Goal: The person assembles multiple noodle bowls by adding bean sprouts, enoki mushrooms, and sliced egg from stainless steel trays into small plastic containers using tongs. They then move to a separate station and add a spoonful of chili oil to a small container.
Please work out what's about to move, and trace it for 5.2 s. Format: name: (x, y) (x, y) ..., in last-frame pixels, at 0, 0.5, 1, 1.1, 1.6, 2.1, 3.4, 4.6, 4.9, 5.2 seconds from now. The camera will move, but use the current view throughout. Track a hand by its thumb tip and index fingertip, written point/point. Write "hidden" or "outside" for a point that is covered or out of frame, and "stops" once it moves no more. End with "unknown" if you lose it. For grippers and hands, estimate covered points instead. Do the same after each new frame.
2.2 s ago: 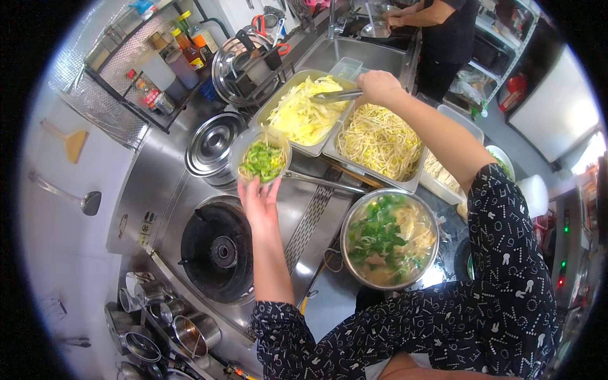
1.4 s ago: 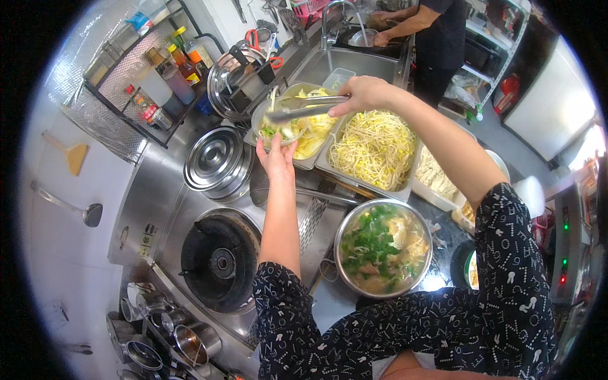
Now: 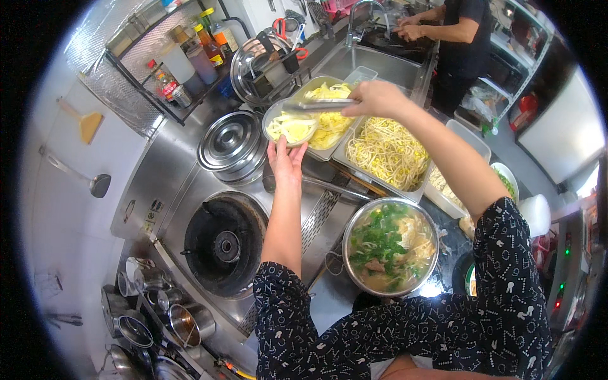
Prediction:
metal tongs: (321, 105) (385, 118) (518, 198) (533, 183) (499, 267) (501, 265) (488, 270) (465, 168) (500, 145) (514, 124)
clear round plastic container: (290, 123) (350, 144) (453, 188) (460, 200) (439, 247) (433, 256) (433, 259) (377, 169) (396, 129) (409, 132)
bunch of noodles: hidden hidden hidden hidden hidden hidden hidden hidden (478, 124) (477, 87)
left hand: (283, 134)/(276, 135) (324, 145)/(326, 141) (434, 195)/(431, 183) (443, 210)/(443, 195) (430, 260)/(423, 243) (422, 270)/(415, 252) (420, 277)/(416, 254) (360, 187)/(356, 167) (378, 142)/(371, 131) (397, 140)/(390, 130)
right hand: (342, 120)/(354, 105) (418, 133)/(418, 109) (541, 211)/(545, 191) (547, 214)/(553, 195) (507, 283)/(515, 262) (511, 284)/(515, 266) (500, 285)/(507, 273) (474, 186)/(485, 178) (509, 171)/(515, 163) (525, 158)/(531, 145)

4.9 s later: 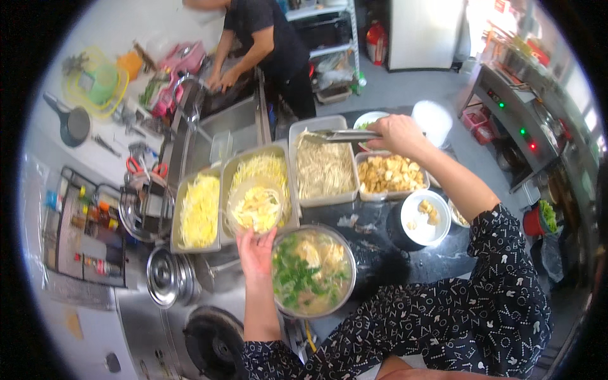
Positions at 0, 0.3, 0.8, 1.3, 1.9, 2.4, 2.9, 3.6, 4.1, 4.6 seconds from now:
metal tongs: (346, 136) (330, 117) (331, 172) (329, 151) (320, 169) (331, 195) (332, 187) (345, 204) (319, 183) (314, 167)
clear round plastic container: (257, 205) (271, 195) (282, 191) (285, 196) (292, 202) (289, 200) (293, 207) (309, 220) (290, 217) (285, 212)
bunch of noodles: (312, 140) (272, 126) (282, 197) (276, 187) (296, 202) (292, 199) (295, 209) (311, 226) (293, 220) (287, 213)
left hand: (250, 230)/(243, 221) (265, 212)/(257, 205) (276, 211)/(265, 199) (276, 219)/(269, 206) (281, 222)/(273, 204) (277, 219)/(272, 205) (277, 219)/(276, 207) (299, 231)/(279, 224) (285, 232)/(267, 218) (258, 221)/(266, 213)
right hand: (371, 148)/(372, 134) (364, 135)/(364, 114) (360, 172)/(353, 150) (365, 161)/(363, 136) (352, 170)/(349, 152) (366, 193)/(361, 174) (364, 178)/(356, 159) (383, 191)/(369, 173) (358, 180)/(348, 159) (343, 181)/(352, 163)

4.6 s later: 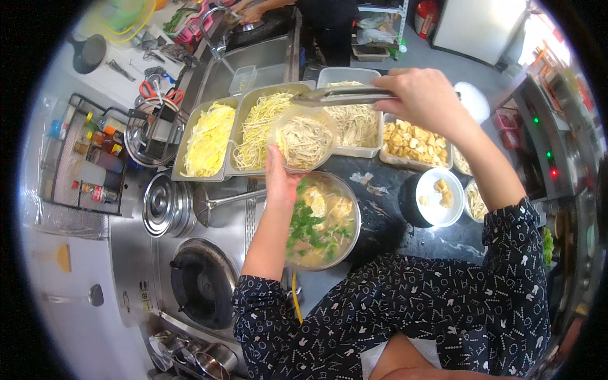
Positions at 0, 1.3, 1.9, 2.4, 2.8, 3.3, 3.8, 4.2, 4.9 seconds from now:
metal tongs: (347, 95) (373, 128) (492, 168) (469, 213) (457, 194) (500, 229) (489, 188) (307, 130) (283, 100)
clear round plastic container: (302, 139) (343, 130) (459, 236) (453, 234) (441, 200) (442, 211) stops
clear round plastic container: hidden hidden hidden hidden hidden (440, 85) (418, 49) (182, 187) (212, 177)
white bowl: (440, 197) (440, 197) (440, 197) (415, 184) (399, 193) stops
bunch of noodles: (304, 141) (342, 134) (459, 237) (452, 234) (441, 200) (441, 211) stops
left hand: (271, 142)/(281, 137) (307, 129)/(312, 127) (426, 227)/(428, 227) (388, 201)/(379, 200) (379, 215)/(378, 222) (430, 80)/(415, 74) (387, 55)/(382, 36) (192, 214)/(170, 201) (195, 194)/(196, 189)
right hand: (374, 117)/(387, 102) (409, 141)/(408, 121) (495, 208)/(493, 202) (451, 241)/(455, 237) (439, 218)/(444, 215) (474, 246)/(480, 241) (475, 220)/(476, 207) (342, 146)/(337, 111) (315, 106)/(320, 87)

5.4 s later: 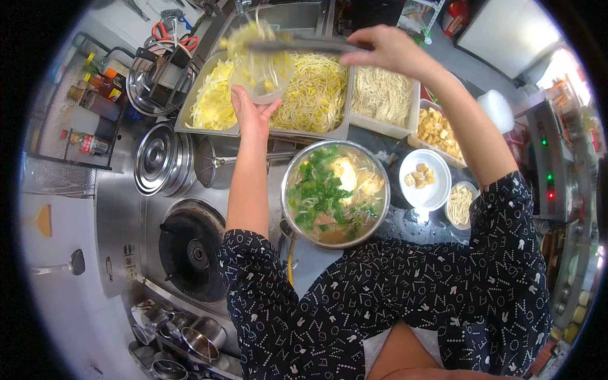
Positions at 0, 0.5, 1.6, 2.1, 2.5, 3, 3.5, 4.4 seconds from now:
metal tongs: (304, 46) (314, 62) (317, 44) (323, 42) (352, 93) (463, 64) (451, 82) (470, 72)
clear round plastic container: (260, 76) (274, 81) (258, 95) (249, 110) (268, 97) (343, 89) (398, 111) (415, 76)
bunch of bean sprouts: (249, 42) (275, 79) (259, 100) (256, 111) (269, 104) (346, 97) (400, 117) hidden
left hand: (235, 87)/(241, 86) (247, 93)/(249, 89) (235, 107)/(232, 101) (224, 121)/(236, 117) (248, 110)/(239, 106) (319, 99)/(320, 93) (380, 119)/(370, 111) (394, 70)/(389, 67)
right hand: (344, 66)/(354, 48) (344, 77)/(352, 57) (348, 68)/(356, 54) (355, 76)/(364, 60) (391, 102)/(389, 80) (493, 97)/(496, 74) (462, 101)/(469, 89) (486, 92)/(491, 81)

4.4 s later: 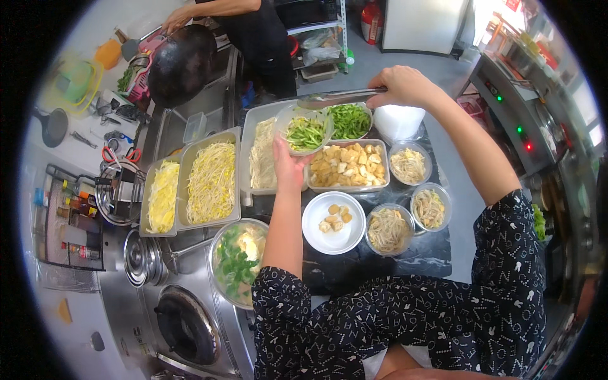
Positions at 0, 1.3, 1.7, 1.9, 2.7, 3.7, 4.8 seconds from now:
metal tongs: (342, 98) (241, 146) (169, 195) (183, 195) (124, 178) (152, 217) (158, 193)
clear round plastic container: (304, 128) (228, 182) (177, 280) (172, 297) (154, 224) (158, 231) (158, 269)
bunch of sliced cabbage: hidden hidden hidden hidden (110, 207) (160, 234) (160, 270)
left hand: (275, 136)/(280, 131) (201, 198)/(211, 187) (167, 300)/(172, 293) (163, 317)/(168, 309) (142, 241)/(149, 237) (146, 246)/(152, 240) (150, 289)/(155, 280)
right hand: (366, 108)/(373, 90) (278, 143)/(268, 112) (188, 186)/(178, 169) (194, 188)/(185, 171) (142, 176)/(150, 160) (165, 211)/(160, 191) (173, 188)/(173, 173)

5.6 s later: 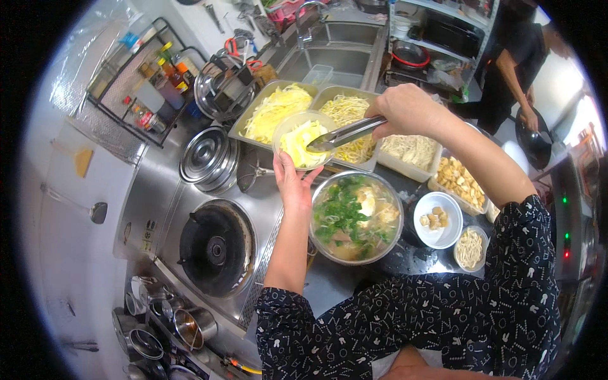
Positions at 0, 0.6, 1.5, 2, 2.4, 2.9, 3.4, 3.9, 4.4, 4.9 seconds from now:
metal tongs: (347, 133) (343, 113) (458, 125) (479, 175) (450, 208) (459, 206) (450, 206) (459, 226) (444, 202) (481, 225)
clear round plastic container: (305, 141) (296, 138) (323, 145) (410, 170) (409, 180) (401, 242) (399, 253) (409, 252) (403, 255) (427, 233)
bunch of sliced cabbage: (304, 143) (297, 142) (323, 147) (411, 172) (410, 183) (401, 243) (399, 256) (408, 254) (403, 257) (425, 237)
left hand: (281, 153)/(282, 148) (280, 153)/(271, 150) (292, 155)/(304, 148) (390, 173)/(388, 165) (390, 191)/(386, 178) (385, 250)/(376, 238) (379, 262)/(380, 250) (386, 259)/(387, 245) (384, 262)/(385, 246) (407, 239)/(407, 225)
right hand: (381, 136)/(379, 115) (375, 119)/(374, 101) (476, 141)/(479, 124) (488, 193)/(496, 182) (469, 217)/(474, 201) (478, 224)/(480, 203) (467, 217)/(472, 201) (483, 236)/(483, 212) (464, 196)/(465, 195) (504, 242)/(504, 221)

